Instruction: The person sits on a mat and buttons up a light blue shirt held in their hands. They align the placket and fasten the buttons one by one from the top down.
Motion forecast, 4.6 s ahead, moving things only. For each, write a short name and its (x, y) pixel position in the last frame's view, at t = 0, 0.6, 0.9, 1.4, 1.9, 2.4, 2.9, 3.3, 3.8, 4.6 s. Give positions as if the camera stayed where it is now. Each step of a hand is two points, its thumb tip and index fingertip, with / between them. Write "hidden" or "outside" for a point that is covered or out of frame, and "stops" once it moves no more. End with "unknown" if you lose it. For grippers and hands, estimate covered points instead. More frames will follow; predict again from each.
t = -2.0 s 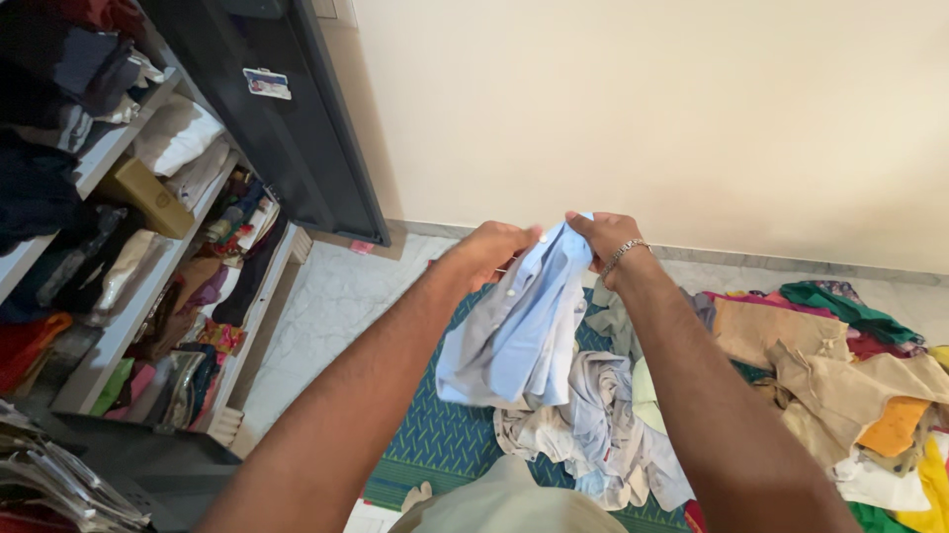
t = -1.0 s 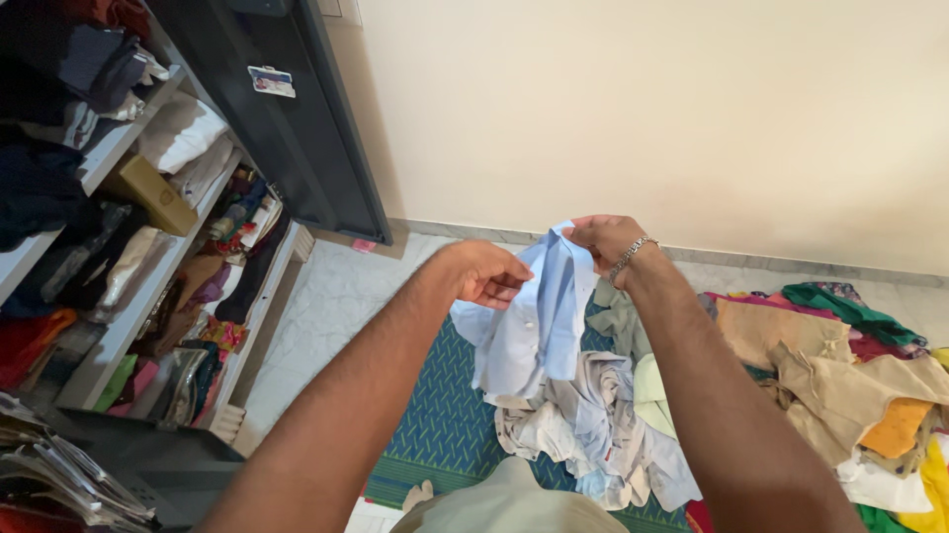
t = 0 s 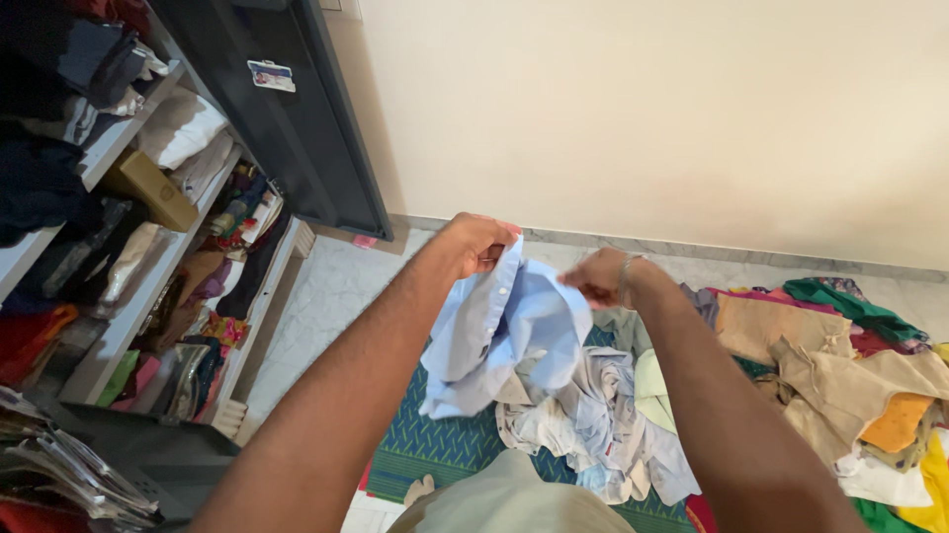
light blue button-up shirt: (507, 329) (530, 305) (532, 308) (515, 315) (524, 312) (530, 309) (517, 316) (525, 317) (537, 307) (518, 316)
left hand: (514, 238)/(519, 230) (540, 219)/(544, 214) (546, 222)/(548, 211) (542, 223)/(537, 201) (544, 226)/(538, 204) (544, 225)/(542, 205) (546, 227)/(546, 203) (546, 229)/(544, 216) (552, 229)/(545, 219) (542, 230)/(537, 213)
right hand: (561, 281)/(578, 286) (555, 219)/(557, 223) (559, 220)/(565, 222) (555, 227)/(555, 225) (556, 222)/(555, 222) (560, 227)/(558, 228) (553, 224)/(553, 226) (556, 225)/(565, 225) (559, 221)/(560, 225) (556, 226)/(556, 226)

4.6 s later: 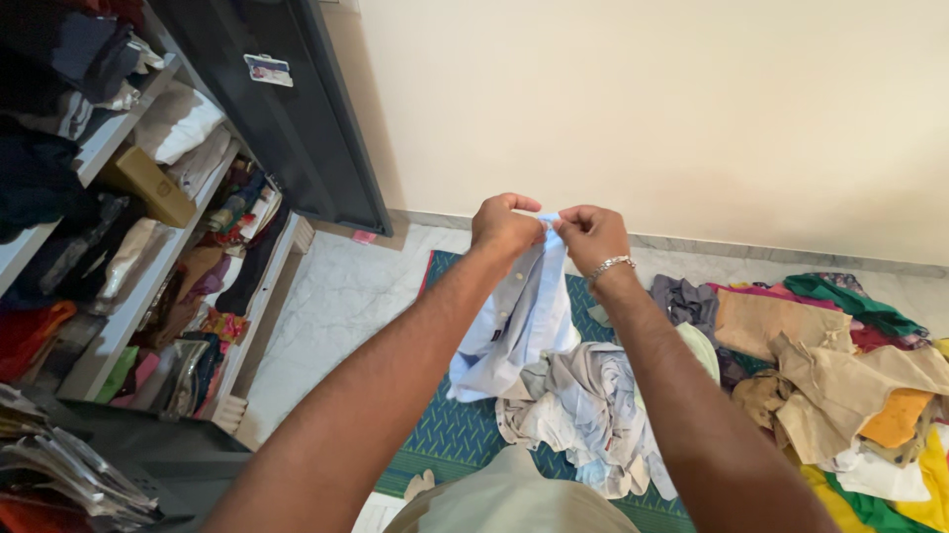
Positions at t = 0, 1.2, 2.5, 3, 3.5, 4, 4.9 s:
left hand: (543, 227)/(537, 210) (536, 227)/(536, 211) (553, 231)/(550, 220) (535, 242)/(545, 231) (555, 225)/(553, 220) (551, 220)/(541, 212) (549, 216)/(542, 208)
right hand: (557, 223)/(557, 224) (556, 228)/(556, 229) (575, 222)/(569, 224) (585, 251)/(581, 241) (566, 225)/(578, 216) (561, 221)/(576, 215) (562, 218)/(577, 211)

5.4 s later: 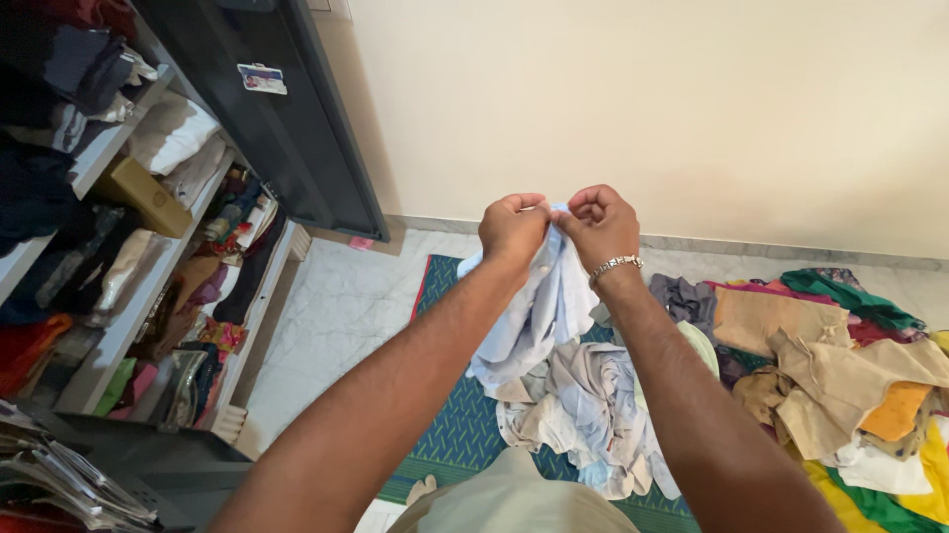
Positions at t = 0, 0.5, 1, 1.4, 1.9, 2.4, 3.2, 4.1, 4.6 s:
light blue button-up shirt: (534, 308) (525, 314) (528, 307) (524, 310) (523, 306) (523, 306) (520, 316) (549, 293) (558, 287)
left hand: (548, 209)/(545, 199) (537, 208)/(545, 196) (561, 221)/(549, 216) (557, 213)/(559, 198) (556, 211)/(552, 204) (550, 214)/(549, 208) (543, 219)/(556, 226) (552, 263)/(535, 242) (530, 238)/(529, 229)
right hand: (556, 214)/(572, 207) (560, 218)/(569, 211) (568, 212)/(573, 204) (570, 206)/(570, 201) (572, 207)/(572, 203) (562, 215)/(573, 209) (567, 218)/(563, 211) (584, 198)/(582, 191) (622, 190)/(620, 184)

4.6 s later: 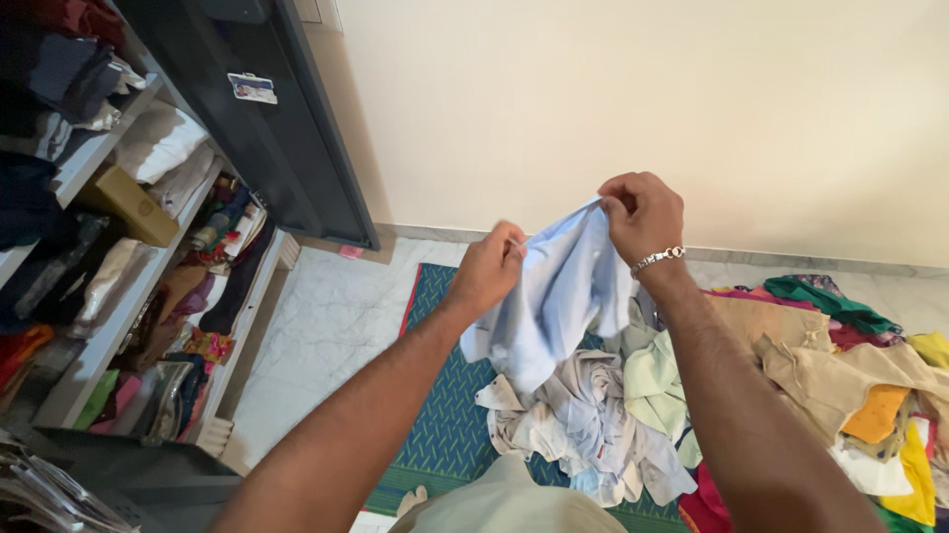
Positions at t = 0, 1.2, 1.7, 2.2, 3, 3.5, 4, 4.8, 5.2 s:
light blue button-up shirt: (549, 296) (518, 329) (519, 318) (518, 315) (514, 315) (515, 313) (530, 309) (517, 333) (523, 311)
left hand: (520, 248)/(519, 239) (538, 276)/(533, 266) (535, 258)/(520, 254) (519, 248)/(509, 245) (493, 242)/(488, 238) (483, 234)/(476, 233) (508, 223)/(494, 221) (545, 241)/(545, 248) (533, 241)/(525, 226)
right hand: (609, 200)/(607, 194) (585, 265)/(566, 262) (585, 252)/(578, 242) (581, 250)/(583, 239) (570, 256)/(561, 247) (562, 259)/(556, 253) (554, 235)/(554, 227) (567, 219)/(568, 217) (563, 212)/(559, 209)

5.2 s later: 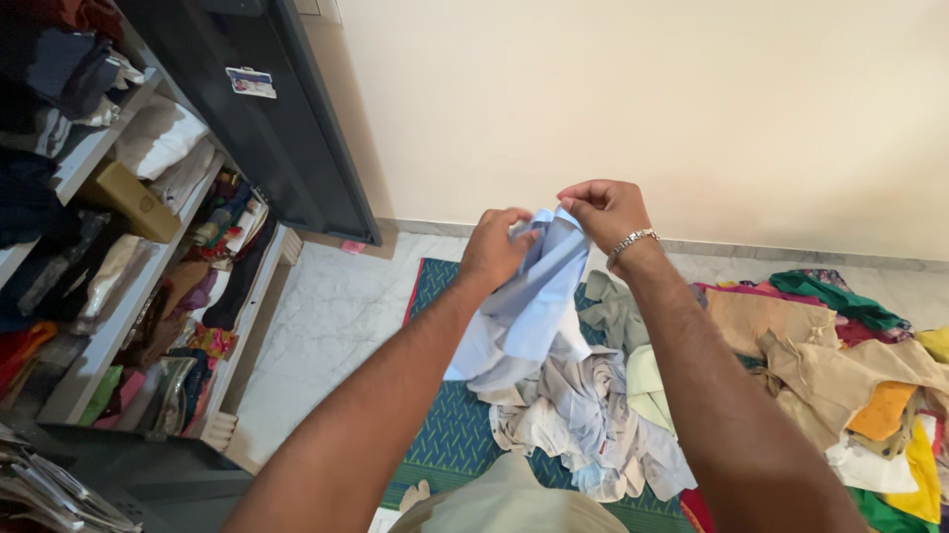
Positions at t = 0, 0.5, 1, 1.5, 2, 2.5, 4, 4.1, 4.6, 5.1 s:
light blue button-up shirt: (525, 303) (530, 299) (521, 302) (530, 315) (528, 321) (529, 319) (511, 320) (507, 322) (516, 321) (517, 320)
left hand: (535, 233)/(527, 217) (497, 237)/(504, 220) (496, 215)/(492, 231) (506, 237)/(496, 249) (498, 294)/(493, 283) (513, 277)/(518, 279) (526, 241)/(530, 236) (527, 240)/(531, 237) (532, 239)/(525, 228) (537, 237)/(527, 223)
right hand: (566, 203)/(561, 200) (584, 204)/(580, 201) (577, 205)/(588, 208) (573, 261)/(595, 250) (574, 242)/(594, 243) (575, 218)/(576, 231) (539, 241)/(542, 244) stops

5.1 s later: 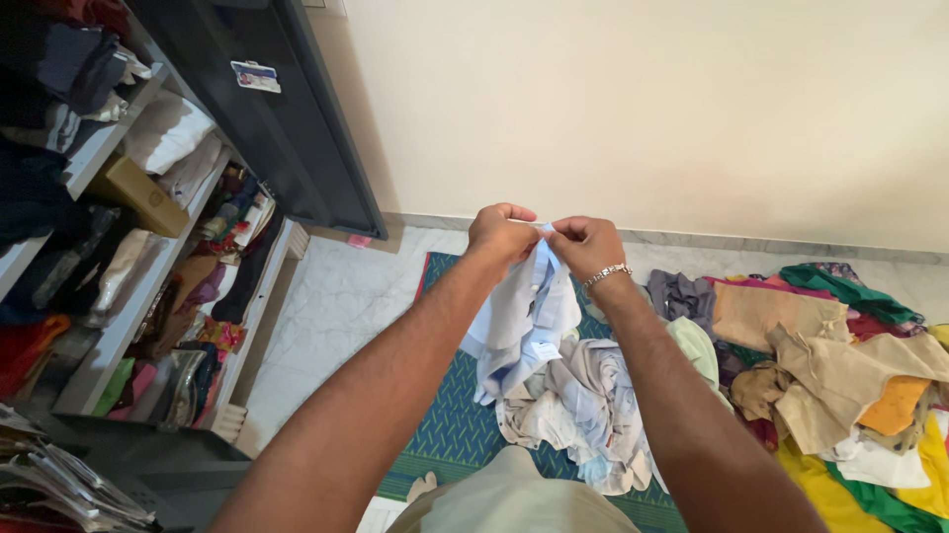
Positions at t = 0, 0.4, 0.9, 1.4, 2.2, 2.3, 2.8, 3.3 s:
left hand: (541, 233)/(532, 218) (541, 233)/(538, 218) (544, 243)/(550, 239) (551, 237)/(545, 234) (544, 225)/(543, 223) (545, 225)/(543, 221) (549, 225)/(545, 217) (536, 222)/(531, 234)
right hand: (547, 234)/(550, 236) (548, 233)/(550, 231) (555, 233)/(555, 231) (562, 232)/(562, 230) (559, 221)/(559, 216) (560, 220)/(559, 215) (557, 224)/(564, 222) (556, 232)/(562, 230)

